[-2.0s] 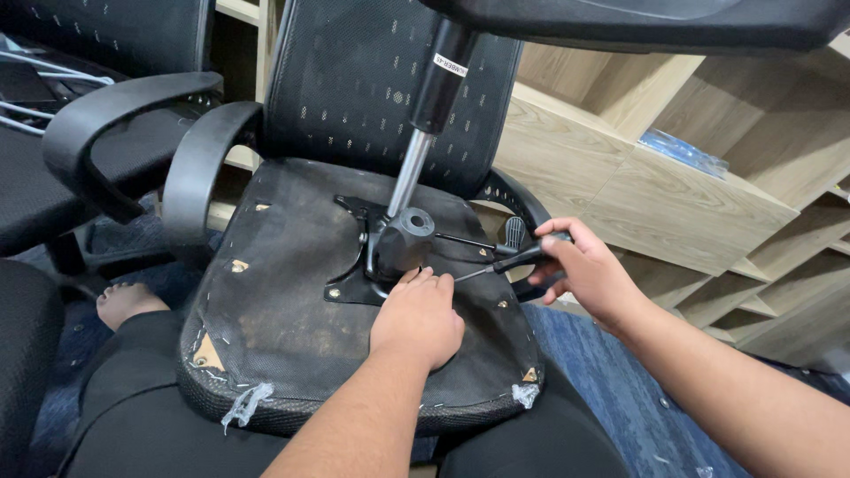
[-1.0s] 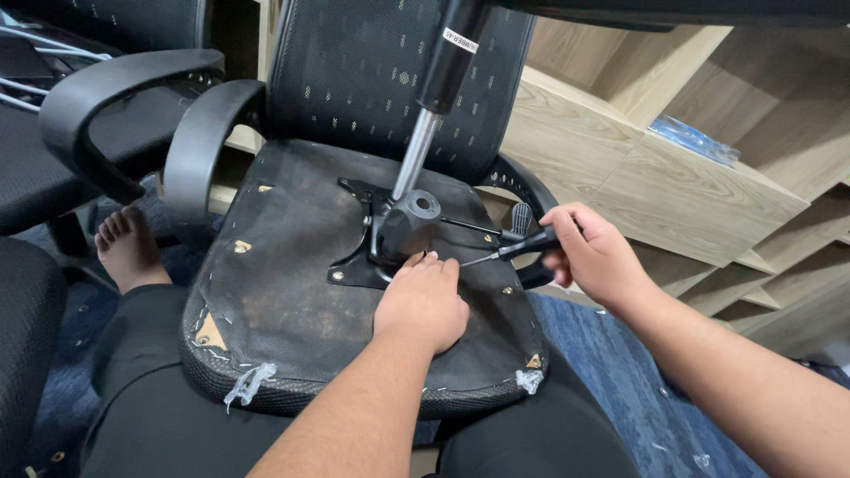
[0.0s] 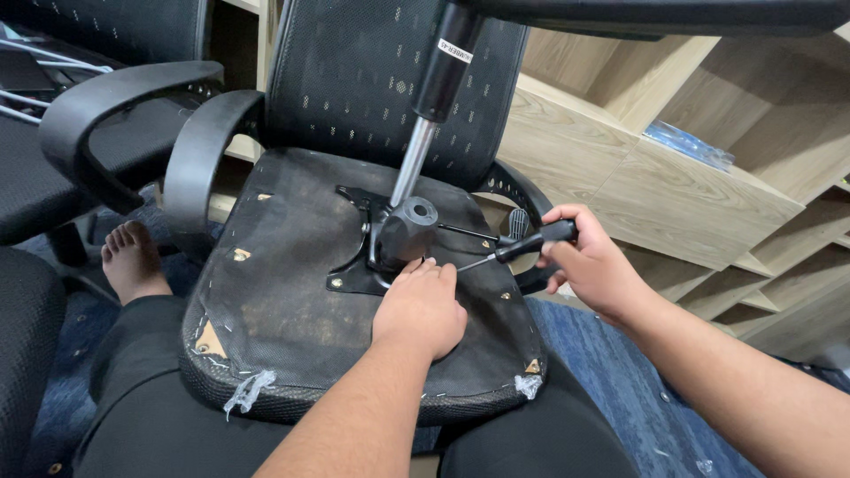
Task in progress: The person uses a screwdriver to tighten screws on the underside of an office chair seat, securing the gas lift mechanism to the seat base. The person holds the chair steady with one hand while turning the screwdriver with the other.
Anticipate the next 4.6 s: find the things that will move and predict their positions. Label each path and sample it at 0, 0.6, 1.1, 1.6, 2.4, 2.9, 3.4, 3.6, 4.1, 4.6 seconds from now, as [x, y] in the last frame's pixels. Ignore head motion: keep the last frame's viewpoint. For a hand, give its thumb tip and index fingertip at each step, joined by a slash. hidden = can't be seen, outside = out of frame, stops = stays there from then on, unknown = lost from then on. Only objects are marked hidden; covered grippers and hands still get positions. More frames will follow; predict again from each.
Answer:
right hand: [549, 245]/[545, 220] [557, 237]/[545, 230] [554, 228]/[533, 230] [548, 226]/[537, 229] [548, 222]/[534, 227] [548, 230]/[535, 230] [551, 241]/[545, 217] [550, 226]/[541, 227] [545, 229]/[534, 229] [551, 239]/[544, 215]

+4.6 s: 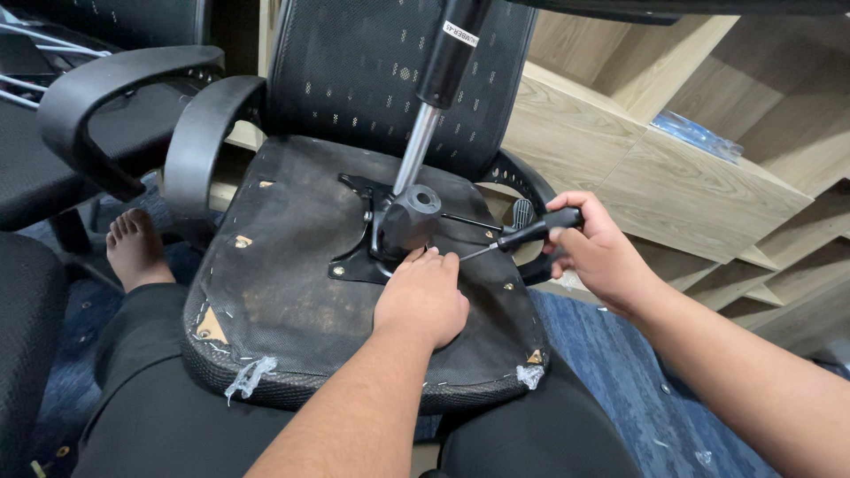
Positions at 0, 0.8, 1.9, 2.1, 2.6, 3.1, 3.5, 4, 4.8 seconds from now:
black-handled screwdriver: [518, 238] [517, 246] [535, 192] [522, 194] [524, 181] [521, 174] [516, 160] [508, 160] [518, 235]
left hand: [455, 292]/[446, 270] [455, 293]/[444, 273] [447, 241]/[413, 193] [438, 238]/[413, 190] [441, 243]/[425, 196] [451, 204]/[455, 183] [456, 195]/[456, 189] [452, 191]/[456, 183] [469, 287]/[469, 227]
right hand: [556, 231]/[549, 207] [549, 231]/[537, 220] [592, 196]/[607, 166] [575, 205]/[590, 173] [581, 186]/[592, 140] [579, 183]/[592, 138] [584, 154]/[590, 115] [570, 143]/[570, 108] [560, 209]/[554, 204]

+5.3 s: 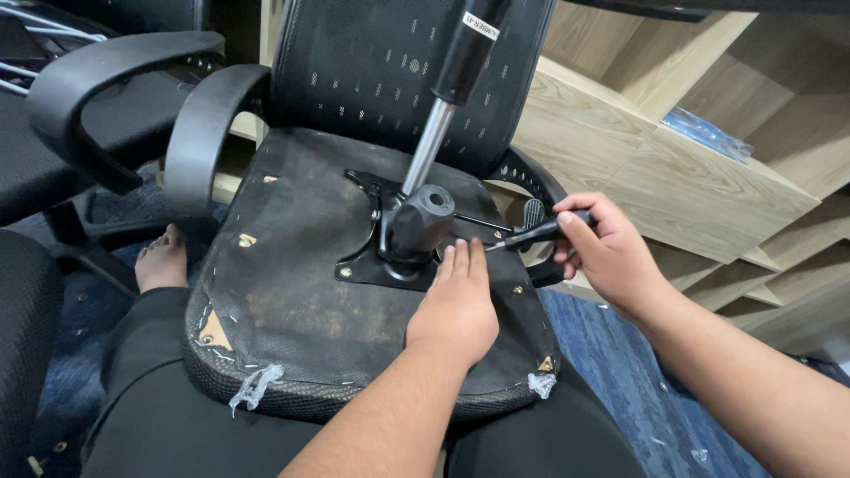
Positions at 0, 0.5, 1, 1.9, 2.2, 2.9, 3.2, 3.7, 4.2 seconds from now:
black-handled screwdriver: [526, 238] [528, 236] [520, 242] [512, 240] [512, 241] [507, 240] stops
left hand: [470, 298]/[470, 239] [472, 301]/[468, 242] [478, 305]/[471, 243] [484, 353]/[483, 292] [503, 416]/[510, 381] [165, 228]/[163, 223] [170, 223]/[164, 213] [175, 228]/[170, 223] [180, 224]/[168, 226]
right hand: [564, 218]/[556, 211] [565, 227]/[565, 207] [556, 225]/[551, 217] [554, 227]/[554, 212] [553, 221]/[547, 221] [550, 241]/[548, 213] [550, 231]/[545, 225] [548, 229]/[541, 234] [544, 235]/[541, 231]

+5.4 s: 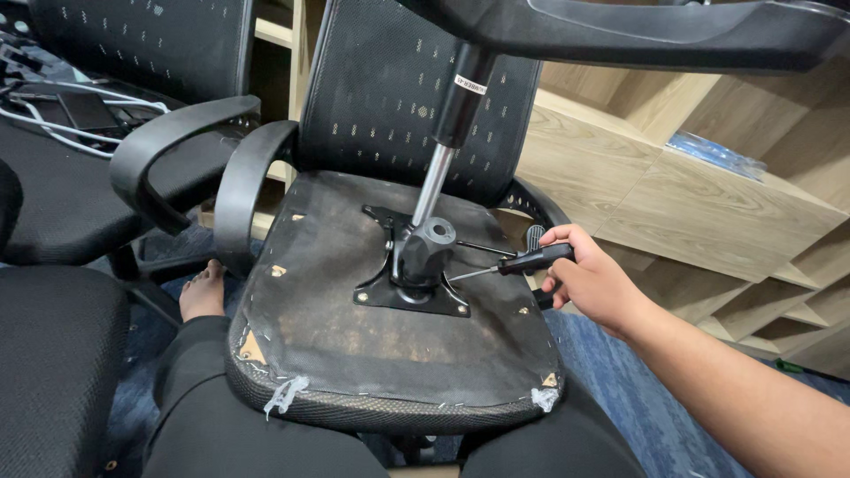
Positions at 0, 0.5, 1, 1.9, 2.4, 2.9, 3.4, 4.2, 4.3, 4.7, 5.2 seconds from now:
left hand: [226, 263]/[219, 260] [225, 264]/[218, 265] [226, 262]/[219, 263] [230, 261]/[221, 261] [225, 269]/[221, 257] [340, 250]/[294, 294] [438, 300]/[437, 284] [471, 313]/[476, 265] stops
right hand: [555, 271]/[543, 244] [554, 270]/[542, 243] [557, 268]/[543, 242] [552, 262]/[542, 245] [545, 257]/[544, 242] [547, 259]/[541, 246] [554, 260]/[552, 233] [559, 245]/[553, 240] stops

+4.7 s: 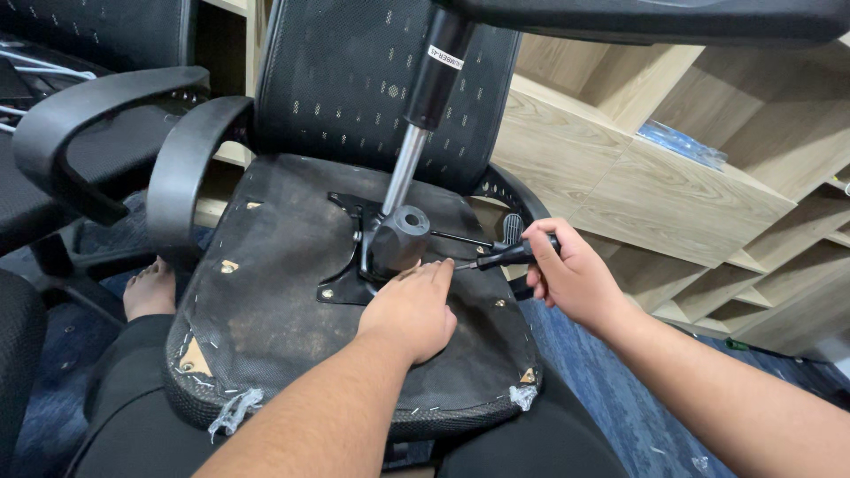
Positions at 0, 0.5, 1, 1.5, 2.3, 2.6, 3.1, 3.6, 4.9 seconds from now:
left hand: [446, 307]/[446, 262] [447, 308]/[444, 264] [446, 306]/[444, 275] [446, 307]/[444, 278] [445, 308]/[440, 285] stops
right hand: [532, 240]/[525, 237] [533, 240]/[527, 232] [541, 251]/[539, 229] [544, 243]/[536, 237] [542, 256]/[538, 239] [541, 253]/[538, 235] [548, 256]/[540, 235] [546, 236]/[530, 238] [539, 236]/[526, 239]

